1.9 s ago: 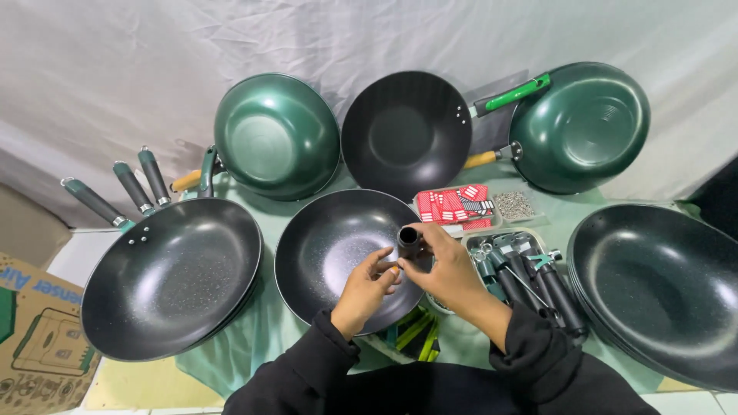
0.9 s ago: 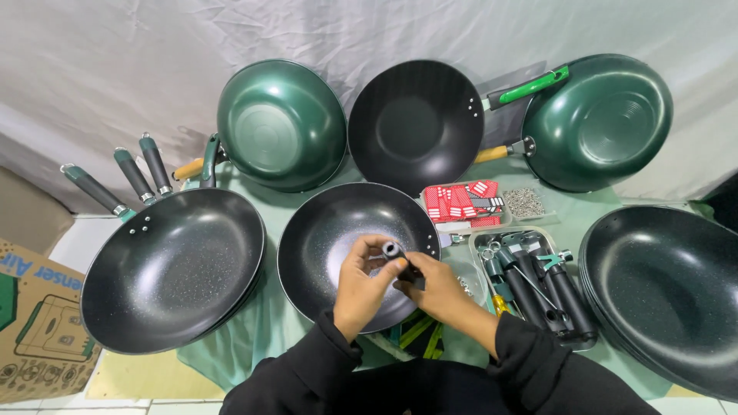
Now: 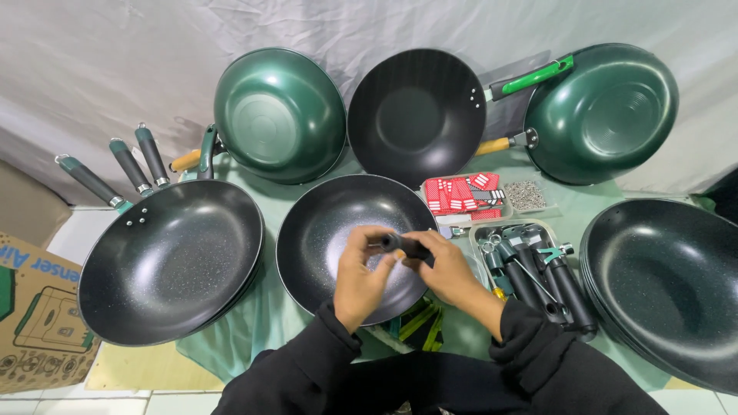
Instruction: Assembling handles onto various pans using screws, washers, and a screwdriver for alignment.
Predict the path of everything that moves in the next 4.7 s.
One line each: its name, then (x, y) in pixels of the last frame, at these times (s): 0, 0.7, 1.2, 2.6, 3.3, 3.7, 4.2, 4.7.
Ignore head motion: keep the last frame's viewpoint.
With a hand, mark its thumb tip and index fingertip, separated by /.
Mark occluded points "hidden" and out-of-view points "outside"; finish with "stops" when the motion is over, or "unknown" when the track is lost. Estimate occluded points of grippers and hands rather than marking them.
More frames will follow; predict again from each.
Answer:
black tubular handle grip: (406, 246) (437, 228) (488, 230) (491, 236) (491, 235) (490, 235) (483, 235) (479, 237)
left hand: (402, 251)/(391, 232) (404, 246)/(395, 238) (436, 249)/(429, 231) (452, 247)/(448, 234) (452, 247)/(448, 235) (452, 246)/(449, 234) (453, 246)/(450, 234) (451, 251)/(449, 233)
right hand: (410, 263)/(402, 238) (453, 241)/(447, 221) (505, 243)/(498, 226) (505, 247)/(495, 232) (507, 243)/(497, 230) (505, 246)/(496, 229) (498, 245)/(487, 228) (492, 249)/(478, 232)

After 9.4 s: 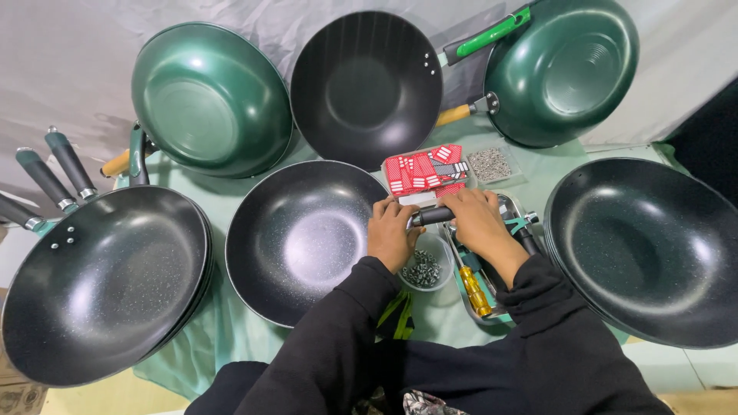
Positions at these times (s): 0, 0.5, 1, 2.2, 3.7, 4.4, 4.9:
right hand: (451, 222)/(443, 206) (466, 221)/(452, 199) (513, 216)/(499, 207) (486, 255)/(483, 234) (465, 253)/(472, 236) (476, 251)/(485, 222) (488, 230)/(498, 220)

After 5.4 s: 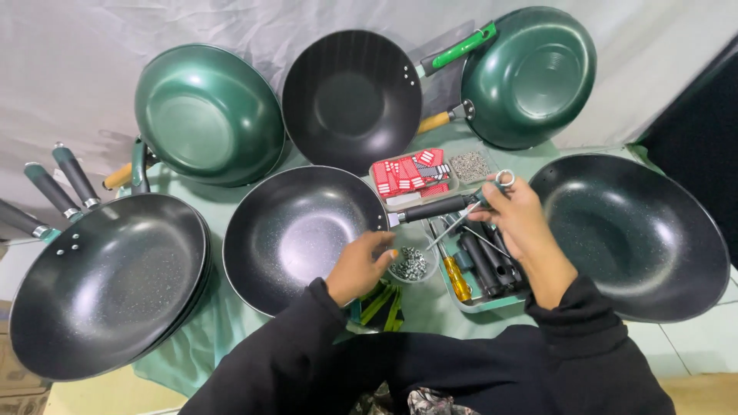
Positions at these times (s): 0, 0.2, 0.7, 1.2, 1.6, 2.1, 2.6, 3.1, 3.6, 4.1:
long metal eye bolt: (468, 212) (439, 216) (402, 228) (403, 231) (395, 234) (379, 225) (381, 219) (383, 215) (397, 220) (396, 222)
dark green handle end cap: (482, 197) (460, 200) (410, 219) (395, 237) (368, 252) (343, 232) (303, 212) (331, 230) (353, 252) (355, 258)
left hand: (394, 253)/(393, 236) (379, 252)/(388, 249) (360, 263)/(370, 255) (355, 256)/(379, 265) (353, 247)/(374, 257) (337, 230)/(332, 224) (301, 213)/(292, 201) (331, 234)/(329, 205) (353, 253)/(350, 233) (356, 257)/(352, 241)
right hand: (487, 184)/(488, 177) (466, 188)/(465, 185) (404, 230)/(410, 203) (408, 221)/(395, 218) (397, 229)/(388, 228) (409, 219)/(410, 210) (424, 212)/(415, 211) (428, 210)/(419, 208) (433, 199)/(435, 194) (435, 199)/(429, 189)

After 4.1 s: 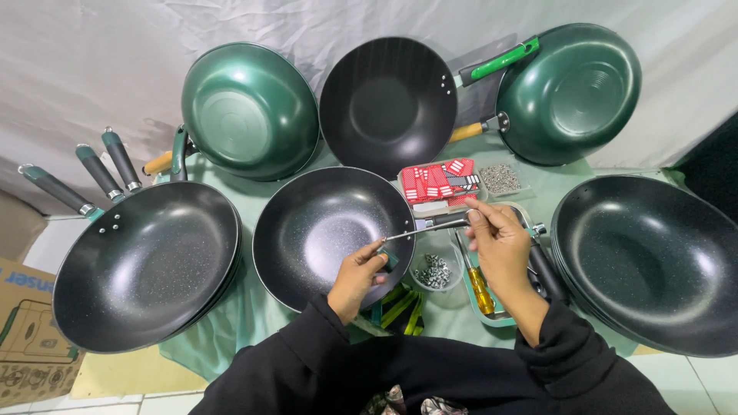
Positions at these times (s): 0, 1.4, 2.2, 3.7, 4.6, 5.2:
long metal eye bolt: (430, 228) (413, 228) (407, 226) (401, 235) (434, 227) (504, 201)
dark green handle end cap: (384, 261) (373, 239) (362, 229) (381, 233) (449, 219) (515, 200)
left hand: (385, 259)/(382, 243) (385, 249)/(377, 206) (362, 234)/(358, 205) (368, 235)/(366, 223) (396, 245)/(398, 239) (432, 232)/(431, 220)
right hand: (473, 209)/(468, 198) (444, 234)/(434, 230) (446, 230)/(436, 224) (441, 235)/(432, 229) (461, 207)/(469, 200) (528, 189)/(547, 181)

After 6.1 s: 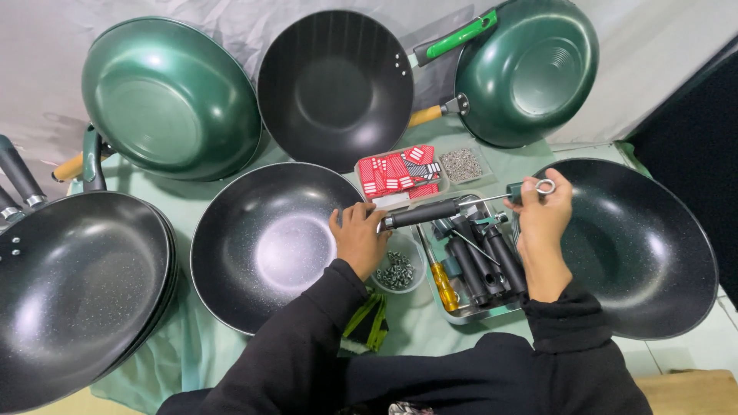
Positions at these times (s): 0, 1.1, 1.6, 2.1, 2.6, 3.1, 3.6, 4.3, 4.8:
long metal eye bolt: (502, 196) (475, 199) stops
dark green handle end cap: (518, 193) (461, 203) stops
right hand: (531, 184)/(553, 173) (467, 194)/(488, 184) (466, 198)/(486, 185) (468, 193)/(480, 188) (467, 195)/(475, 185) (468, 197)/(487, 182) stops

